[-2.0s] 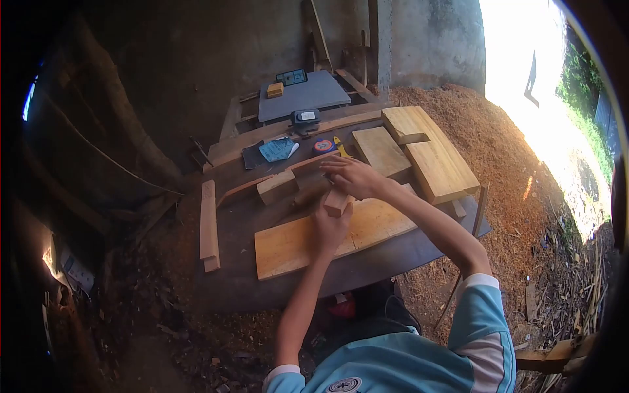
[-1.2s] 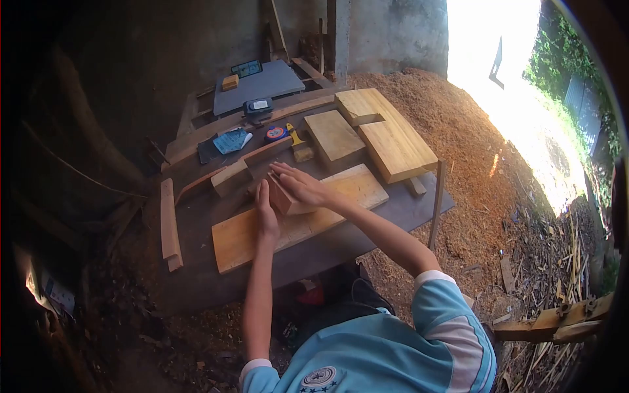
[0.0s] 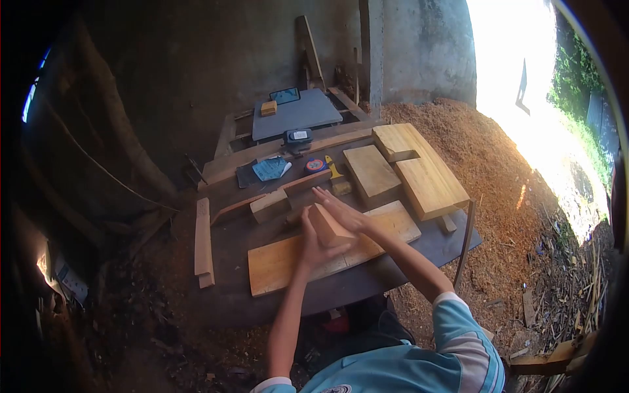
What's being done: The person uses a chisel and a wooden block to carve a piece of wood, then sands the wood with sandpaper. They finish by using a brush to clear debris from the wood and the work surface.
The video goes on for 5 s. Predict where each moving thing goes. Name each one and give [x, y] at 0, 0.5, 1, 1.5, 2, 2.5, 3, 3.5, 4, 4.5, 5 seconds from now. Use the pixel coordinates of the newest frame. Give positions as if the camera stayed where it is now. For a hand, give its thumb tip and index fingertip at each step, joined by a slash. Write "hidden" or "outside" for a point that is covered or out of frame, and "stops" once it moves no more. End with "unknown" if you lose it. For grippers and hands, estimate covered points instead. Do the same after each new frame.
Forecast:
small reddish wooden block: [330, 227] [325, 224] [334, 226] [341, 230] [340, 224] [340, 217] [339, 234] [339, 235] [340, 222] stops
dark sandpaper sheet: hidden hidden hidden [348, 188] hidden hidden hidden [358, 233] [356, 212] [350, 207] [346, 201]
left hand: [349, 245]/[316, 206] [339, 246]/[310, 199] [359, 238]/[351, 209] [352, 238]/[345, 211] [351, 240]/[338, 208] [352, 238]/[338, 195] [352, 239]/[344, 209] [351, 243]/[348, 222] [352, 239]/[341, 211] stops
right hand: [323, 205]/[314, 190] [338, 194]/[332, 182] [325, 211]/[314, 187] [328, 218]/[314, 200] [331, 214]/[318, 198] [335, 197]/[332, 186] [329, 224]/[318, 210] [323, 221]/[326, 215] [319, 207]/[322, 201] [318, 201]/[322, 195] [327, 192]/[330, 187]

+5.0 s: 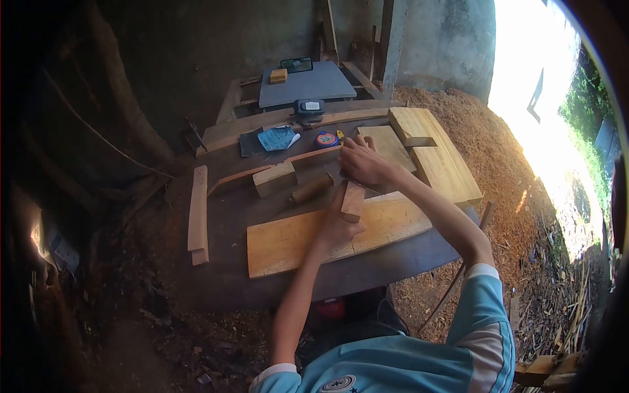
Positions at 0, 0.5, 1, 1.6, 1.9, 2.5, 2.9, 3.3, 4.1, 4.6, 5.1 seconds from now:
small reddish wooden block: [353, 200] [350, 213] [350, 198] [346, 203] [346, 217] [350, 212] [354, 209] [357, 208] [361, 206] stops
dark sandpaper sheet: [360, 183] [373, 208] [380, 182] hidden hidden hidden hidden hidden [348, 191] [351, 201] [355, 212]
left hand: [360, 225]/[357, 196] [358, 225]/[354, 194] [368, 218]/[351, 178] [347, 203]/[340, 171] [350, 202]/[340, 170] [359, 197]/[354, 176] [373, 213]/[335, 172] [361, 215]/[341, 187] [370, 217]/[354, 185] [371, 222]/[351, 191] [378, 218]/[347, 179]
right hand: [341, 170]/[344, 165] [336, 190]/[341, 187] [358, 147]/[363, 149] [344, 179]/[335, 166] [350, 202]/[336, 174] [350, 184]/[341, 165] [325, 168]/[334, 154] [338, 216]/[338, 181] [334, 159]/[342, 152] [335, 196]/[336, 169] [332, 165]/[344, 168]

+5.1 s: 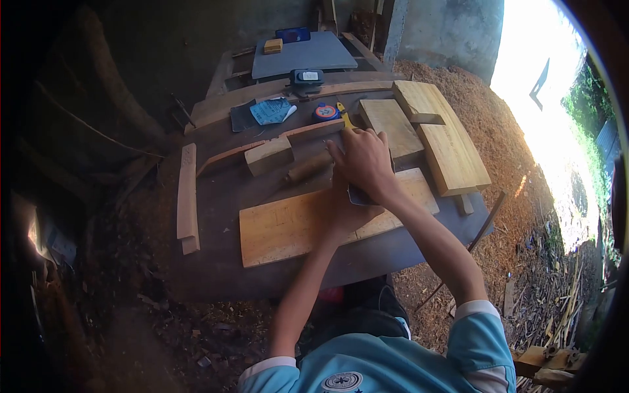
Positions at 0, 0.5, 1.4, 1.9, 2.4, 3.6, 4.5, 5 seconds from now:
small reddish wooden block: [366, 191] [367, 193] [364, 184] [363, 184] [361, 184] [365, 177] [363, 182] [362, 184]
dark sandpaper sheet: [360, 196] [354, 184] [343, 158] [342, 157] [338, 161] hidden [360, 211] [234, 173]
left hand: [384, 202]/[351, 157] [376, 204]/[352, 157] [375, 198]/[354, 158] [376, 200]/[353, 157] [375, 196]/[357, 161] [378, 205]/[360, 153] [366, 207]/[362, 179] [244, 176]/[231, 152]
right hand: [335, 142]/[348, 145] [338, 145]/[344, 146] [334, 128]/[341, 130] [329, 123]/[334, 124] [330, 124]/[336, 125] [352, 113]/[359, 117] [375, 197]/[355, 147] [361, 117]/[355, 100]

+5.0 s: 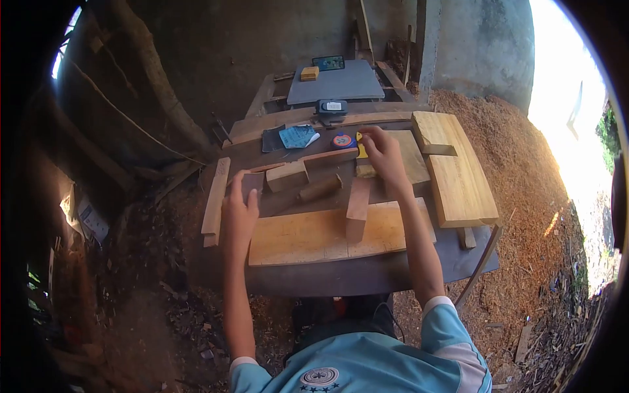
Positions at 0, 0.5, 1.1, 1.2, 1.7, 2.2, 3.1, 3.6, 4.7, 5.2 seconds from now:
small reddish wooden block: [358, 208] [357, 201] [343, 215] [343, 228] [350, 217] [354, 199] [349, 207] [350, 203] [331, 208] [341, 228]
dark sandpaper sheet: [253, 187] [255, 205] stops
yellow-handled paintbrush: [363, 154] [363, 161] [368, 188] [369, 200] [363, 198] [356, 218] [350, 199] [345, 283] [328, 258] [343, 234]
left hand: [254, 190]/[245, 170] [373, 231]/[350, 175] [364, 227]/[365, 187] [361, 230]/[362, 191] [360, 229]/[347, 174] [359, 226]/[349, 177] [356, 231]/[338, 174] [353, 222]/[345, 171] [296, 197]/[336, 170] [302, 194]/[351, 195]
right hand: [359, 148]/[357, 132] [360, 154]/[365, 150] [365, 205]/[365, 187] [352, 221]/[340, 199] [363, 206]/[348, 196] [350, 238]/[338, 224] [355, 211]/[351, 206] [354, 262]/[339, 257] [352, 262]/[340, 258] [357, 249]/[344, 246]

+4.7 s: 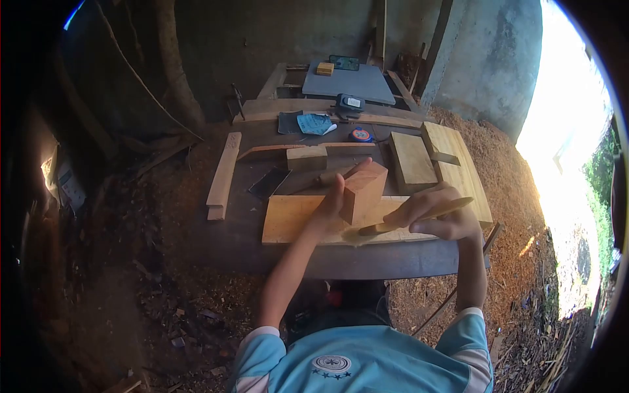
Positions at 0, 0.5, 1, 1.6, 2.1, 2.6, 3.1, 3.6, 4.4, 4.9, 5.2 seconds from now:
small reddish wooden block: [363, 191] [370, 210] [350, 179] [339, 175] [343, 184] [321, 167] [343, 172] [345, 173] [341, 174] [356, 182] [354, 178]
yellow-handled paintbrush: [395, 223] [404, 204] [390, 185] [355, 191] [362, 184] [362, 187] [390, 213] [400, 193] [400, 200] [407, 180] [412, 211]
left hand: [341, 172]/[369, 157] [344, 171]/[383, 181] [307, 159]/[351, 156] [318, 159]/[353, 162] [329, 158]/[353, 160] [312, 167]/[333, 166] [310, 156]/[343, 160] [309, 157]/[350, 152] [308, 161]/[336, 154] [343, 175]/[353, 152] [337, 166]/[348, 163]
right hand: [411, 230]/[403, 225] [408, 222]/[401, 217] [387, 205]/[385, 192] [361, 205]/[356, 196] [361, 215]/[358, 205] [354, 214]/[363, 210] [373, 225]/[383, 229] [400, 202]/[400, 202] [398, 214]/[401, 213] [416, 169]/[414, 168] [423, 213]/[411, 218]

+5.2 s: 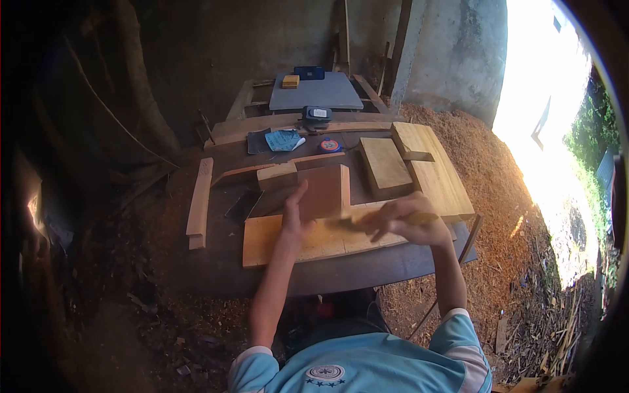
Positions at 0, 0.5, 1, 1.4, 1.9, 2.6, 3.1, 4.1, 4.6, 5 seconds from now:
small reddish wooden block: [323, 192] [325, 195] [323, 187] [317, 188] [316, 193] [330, 193] [309, 190] [253, 150] [246, 143] [246, 143]
yellow-handled paintbrush: [378, 222] [371, 202] [343, 208] [354, 202] [358, 216] [367, 199] [343, 195] [350, 206] [372, 193] [336, 229]
left hand: [305, 182]/[316, 177] [301, 177]/[310, 172] [293, 176]/[303, 169] [285, 176]/[296, 176] [287, 180]/[305, 176] [296, 189]/[339, 184] [281, 187]/[317, 175] [262, 145]/[244, 133] [285, 141]/[281, 127] [275, 231]/[275, 218]
right hand: [389, 223]/[379, 229] [379, 227]/[374, 222] [356, 205]/[352, 212] [359, 212]/[357, 203] [368, 244]/[358, 234] [376, 197]/[374, 190] [348, 209]/[348, 206] [354, 209]/[353, 205] [377, 196]/[375, 194] [332, 239]/[327, 225]

